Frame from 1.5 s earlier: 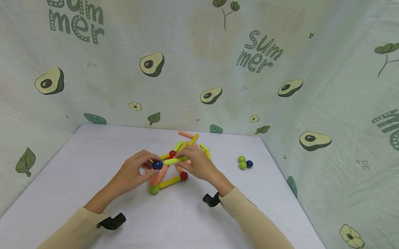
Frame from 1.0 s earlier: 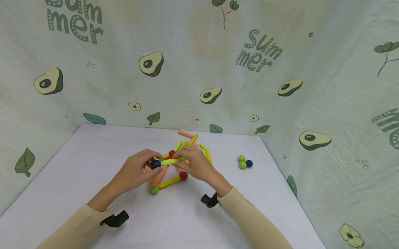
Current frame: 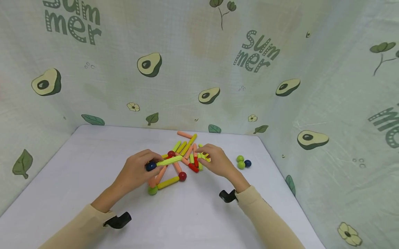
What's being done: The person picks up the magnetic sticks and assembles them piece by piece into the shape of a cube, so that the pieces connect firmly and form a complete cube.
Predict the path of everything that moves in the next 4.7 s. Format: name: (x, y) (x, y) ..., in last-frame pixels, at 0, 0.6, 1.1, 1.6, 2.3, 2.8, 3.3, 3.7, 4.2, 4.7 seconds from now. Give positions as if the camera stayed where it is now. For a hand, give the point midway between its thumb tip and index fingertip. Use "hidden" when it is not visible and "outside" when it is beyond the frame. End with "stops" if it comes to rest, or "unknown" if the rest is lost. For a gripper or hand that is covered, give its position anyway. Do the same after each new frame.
green magnetic ball: (241, 165) (241, 165) (242, 163) (234, 165) (188, 157) (183, 156) stops
left hand: (162, 167) (159, 165) (155, 164) (155, 165) (157, 164) (158, 164) (172, 161) stops
right hand: (197, 158) (212, 160) (241, 164) (234, 167) (187, 159) (182, 158) (181, 157) (183, 157) (200, 158) (201, 164)

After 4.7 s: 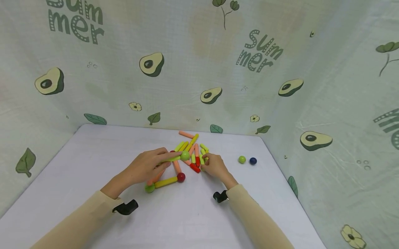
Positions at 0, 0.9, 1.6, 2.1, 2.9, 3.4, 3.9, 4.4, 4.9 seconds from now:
long lime magnetic stick: (174, 159) (174, 158) (174, 158) (174, 159) (167, 160) (165, 161) stops
short lime magnetic stick: (202, 161) (197, 163) (187, 165) (183, 167) (182, 168) stops
left hand: (175, 162) (176, 162) (174, 161) (175, 162) (162, 165) (153, 168) stops
right hand: (202, 164) (199, 169) (187, 169) (182, 170) (180, 170) (179, 173) (179, 175) (195, 162) (193, 170)

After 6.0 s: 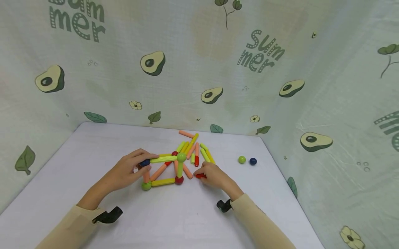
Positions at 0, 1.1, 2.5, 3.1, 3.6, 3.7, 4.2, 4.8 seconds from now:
short red magnetic stick: (200, 176) (165, 169) (157, 168) stops
long yellow magnetic stick: (210, 157) (210, 157) (210, 157) (210, 156) (214, 158) (216, 161) (217, 163) (205, 171)
right hand: (198, 179) (165, 173) (187, 172) (210, 158) (217, 163) (218, 163) (216, 164) (206, 174)

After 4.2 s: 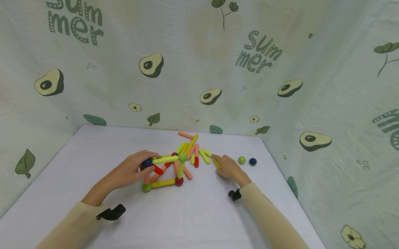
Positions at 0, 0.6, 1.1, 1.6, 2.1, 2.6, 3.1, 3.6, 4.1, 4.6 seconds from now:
long yellow magnetic stick: (217, 163) (204, 172) (180, 180) (172, 180) (177, 178) (181, 178) (180, 180) (178, 180) (176, 179) (171, 178)
right hand: (216, 164) (206, 175) (180, 183) (171, 185) (176, 183) (177, 184) (176, 184) (174, 184) (171, 181) (167, 181)

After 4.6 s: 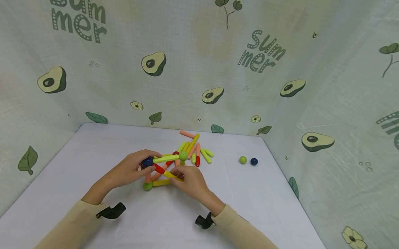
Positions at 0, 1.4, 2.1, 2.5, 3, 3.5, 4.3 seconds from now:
green magnetic ball: (183, 156) (183, 154) (179, 159) (171, 160) (170, 161) (169, 165) (169, 169)
short lime magnetic stick: (182, 163) (182, 161) (178, 171) (170, 173) (169, 175) (169, 177) (169, 182)
short red magnetic stick: (159, 169) (158, 167) (154, 164) (148, 160) hidden hidden hidden
long yellow magnetic stick: (172, 176) (171, 172) (167, 174) (159, 173) (159, 176) (160, 177) (161, 173)
left hand: (157, 165) (157, 166) (152, 161) (154, 161) (164, 165) (168, 169) (170, 173)
right hand: (169, 180) (176, 172) (177, 179) (169, 183) (177, 173) (176, 163) (185, 168)

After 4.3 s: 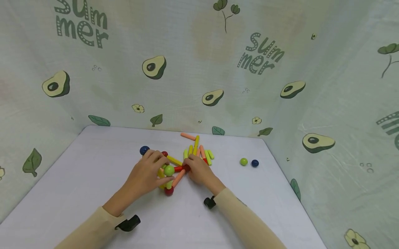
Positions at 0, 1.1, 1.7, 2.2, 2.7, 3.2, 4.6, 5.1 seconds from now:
green magnetic ball: (169, 171) (154, 167) (152, 168) (150, 168) (150, 168) (151, 168) (151, 168) (147, 168)
short lime magnetic stick: (169, 183) (156, 180) (154, 180) (151, 181) stops
long pink magnetic stick: (185, 168) (185, 168) (185, 168) (189, 172) (193, 176) (196, 180) (168, 166) (163, 167)
left hand: (170, 175) (157, 172) (155, 173) (152, 172) (153, 173) stops
right hand: (185, 169) (184, 181) (185, 183) (183, 184) (185, 182) (193, 178) (168, 171) (164, 170)

